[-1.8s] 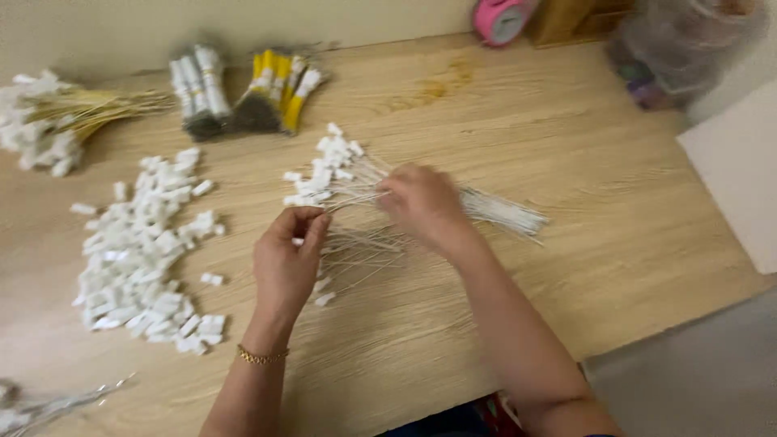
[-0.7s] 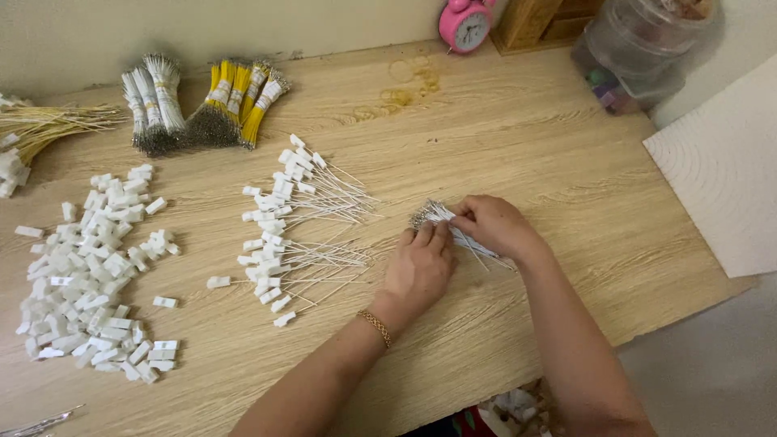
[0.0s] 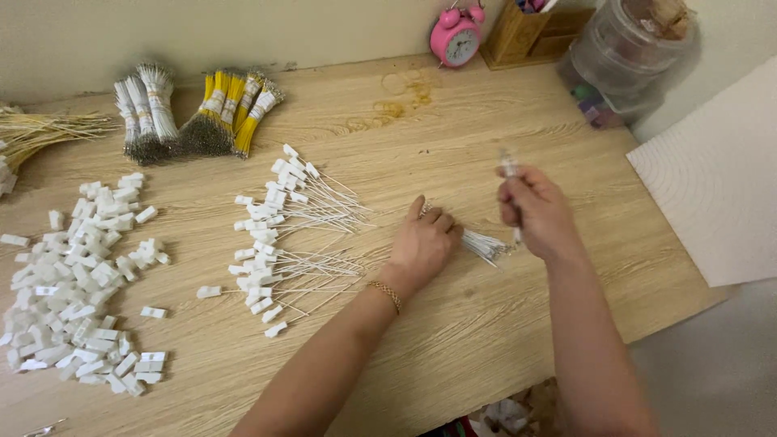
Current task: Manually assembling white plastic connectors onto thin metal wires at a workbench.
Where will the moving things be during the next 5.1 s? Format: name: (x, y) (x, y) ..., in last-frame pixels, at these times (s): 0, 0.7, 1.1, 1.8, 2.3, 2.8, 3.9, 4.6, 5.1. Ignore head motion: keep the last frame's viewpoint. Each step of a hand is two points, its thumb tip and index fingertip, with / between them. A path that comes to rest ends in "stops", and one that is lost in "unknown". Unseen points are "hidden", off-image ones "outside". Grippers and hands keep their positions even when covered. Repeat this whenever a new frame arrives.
small bunch of white wires: (512, 194) (388, 238) (332, 253) (310, 267) (280, 277) (263, 287) (270, 277) (280, 259) (293, 237)
white plastic connector: (153, 312) (153, 312) (147, 318) (138, 329) (201, 294) (226, 295) (244, 282) (215, 317) (215, 317)
left hand: (452, 237)/(458, 227) (363, 214)/(381, 198) (160, 322)/(158, 313) (136, 337)/(128, 319) (203, 304)/(201, 293) (223, 306)/(228, 288) (241, 287)/(247, 274) (198, 260)/(182, 244) (146, 256)/(142, 252)
right hand: (511, 182)/(500, 177) (387, 250)/(384, 247) (313, 266)/(315, 258) (295, 282)/(300, 282) (262, 289)/(259, 282) (255, 303)/(258, 294) (259, 293)/(261, 289) (273, 265)/(280, 270) (281, 246)/(277, 234)

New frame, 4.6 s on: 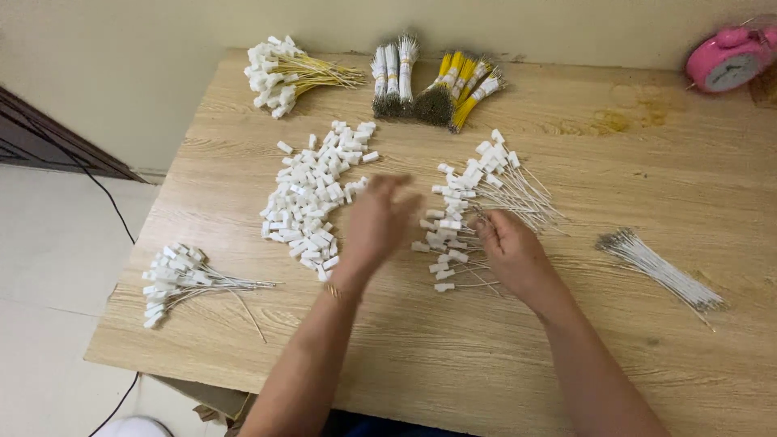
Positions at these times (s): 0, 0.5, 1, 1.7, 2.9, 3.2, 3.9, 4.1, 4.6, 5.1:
small bunch of white wires: (483, 221) (515, 204) (511, 224) (493, 229) (514, 213) (515, 207) (499, 234) (500, 229) (492, 233) (488, 229)
white plastic connector: hidden hidden hidden hidden hidden (387, 175) (463, 231) stops
left hand: (419, 198)/(409, 181) (374, 182)/(371, 178) (456, 217)/(461, 212) (459, 228)/(468, 222) (374, 180)/(366, 173) (387, 179)/(390, 166) (455, 233)/(460, 228) (442, 227)/(450, 220) stops
right hand: (477, 224)/(477, 230) (504, 207)/(498, 197) (488, 230)/(486, 228) (476, 233)/(478, 237) (500, 212)/(487, 208) (511, 210)/(505, 209) (478, 236)/(477, 236) (481, 232)/(481, 235) (474, 239)/(478, 239) (475, 234)/(474, 232)

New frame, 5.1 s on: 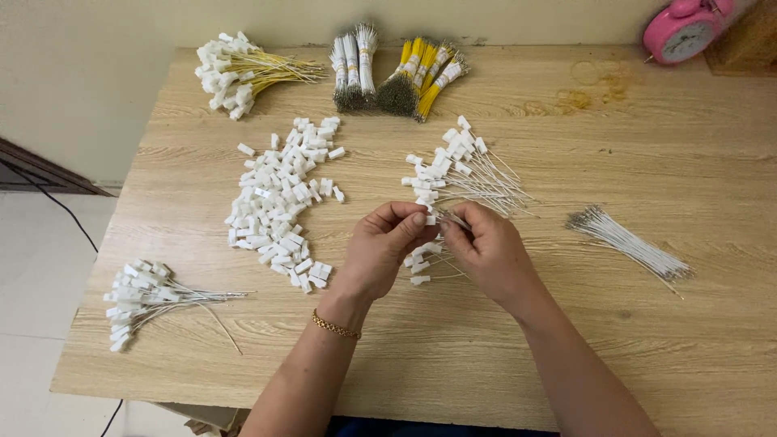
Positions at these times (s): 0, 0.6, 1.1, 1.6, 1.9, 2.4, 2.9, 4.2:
white plastic connector: (339, 194) (339, 192) (376, 204) (425, 220) (427, 223) (426, 221) (424, 222) hidden
white plastic connector: (336, 153) (336, 153) (336, 153) (336, 153) (336, 153) (336, 153) (336, 153) (427, 212)
left hand: (416, 218)/(423, 211) (356, 194)/(333, 188) (378, 207)/(381, 198) (410, 217)/(418, 210) (414, 222)/(423, 213) (410, 220)/(420, 211) (410, 217)/(418, 213) (421, 205)/(430, 204)

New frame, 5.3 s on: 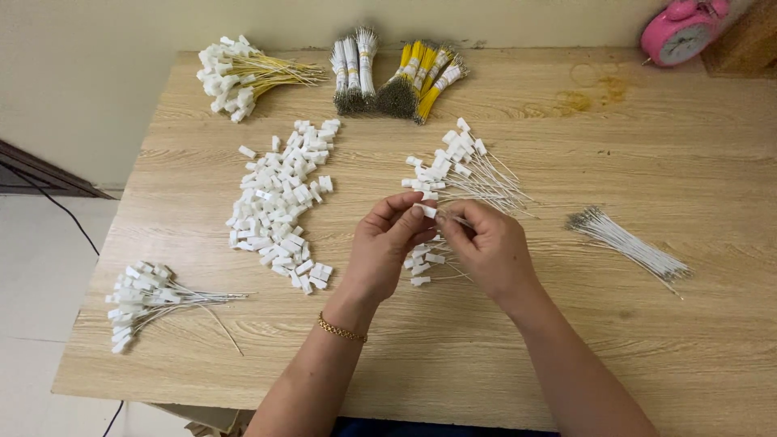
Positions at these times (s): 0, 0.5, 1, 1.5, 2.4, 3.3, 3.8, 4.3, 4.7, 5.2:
small bunch of white wires: (459, 220) (455, 214) (454, 211) (494, 184) (469, 214) (472, 215) (472, 212) (468, 217) (463, 220) (458, 219)
white plastic connector: hidden hidden hidden (353, 187) (440, 217) (426, 207) (427, 217) (429, 217) (432, 218) (435, 215)
left hand: (415, 211)/(420, 198) (418, 208)/(422, 199) (329, 185)/(324, 175) (364, 189)/(362, 177) (434, 211)/(438, 210) (410, 202)/(417, 190) (420, 214)/(435, 197) (416, 219)/(423, 209) (416, 214)/(430, 208) (421, 213)/(431, 207)
right hand: (442, 220)/(443, 214) (440, 218)/(444, 216) (447, 218)/(451, 215) (485, 184)/(478, 169) (452, 218)/(449, 220) (450, 221)/(453, 218) (458, 215)/(458, 206) (455, 226)/(456, 215) (448, 228)/(450, 220) (444, 223)/(447, 220)

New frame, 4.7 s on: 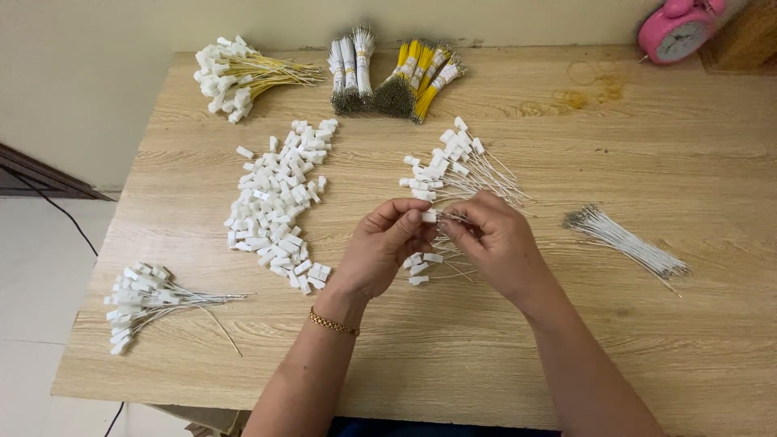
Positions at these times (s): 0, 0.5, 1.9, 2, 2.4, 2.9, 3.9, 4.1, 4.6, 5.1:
small bunch of white wires: (459, 218) (454, 217) (462, 215) (464, 213) (467, 213) (460, 215) (446, 211) (452, 204) (467, 209) (462, 221)
white plastic connector: hidden hidden (437, 214) (438, 213) (422, 202) (430, 206) hidden hidden hidden hidden
white plastic connector: hidden hidden hidden hidden hidden hidden hidden hidden (340, 186) (440, 215)
left hand: (412, 213)/(426, 207) (418, 211)/(427, 206) (432, 212)/(435, 210) (431, 211)/(435, 211) (408, 197)/(417, 188) (417, 203)/(424, 195) (390, 194)/(380, 174) (307, 197)/(312, 191) (341, 190)/(339, 183) (433, 214)/(440, 205)
right hand: (444, 226)/(446, 218) (440, 221)/(444, 218) (448, 220)/(444, 217) (449, 217)/(447, 215) (451, 218)/(451, 211) (446, 221)/(449, 211) (443, 214)/(440, 213) (450, 208)/(445, 203) (454, 213)/(456, 215) (446, 223)/(447, 220)

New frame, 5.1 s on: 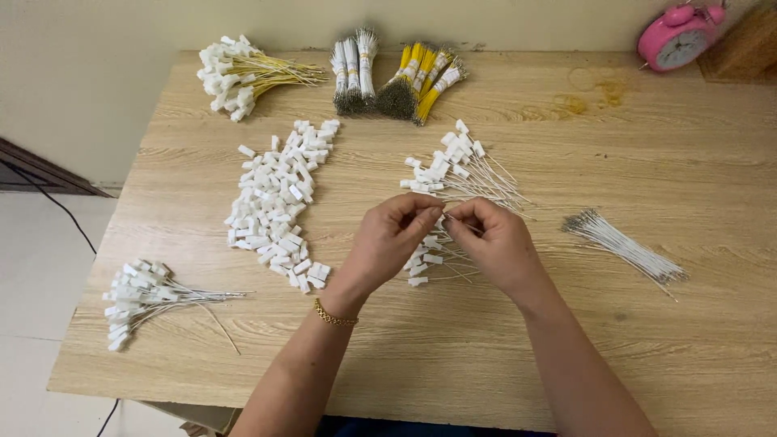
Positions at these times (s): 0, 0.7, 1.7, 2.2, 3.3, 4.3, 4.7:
small bunch of white wires: (463, 222) (464, 215) (445, 207) (456, 204) (455, 221) (457, 214) (453, 215)
white plastic connector: hidden hidden hidden (343, 191) (410, 197) (423, 205) (430, 205)
left hand: (435, 215)/(441, 206) (419, 206)/(430, 207) (395, 190)/(388, 175) (343, 191)/(345, 187) (402, 199)/(413, 180) (410, 203)/(413, 192) (421, 206)/(422, 193)
right hand: (447, 224)/(448, 221) (448, 218)/(448, 215) (441, 212)/(438, 213) (452, 210)/(447, 202) (439, 224)/(437, 219) (444, 217)/(450, 213) (442, 214)/(445, 210)

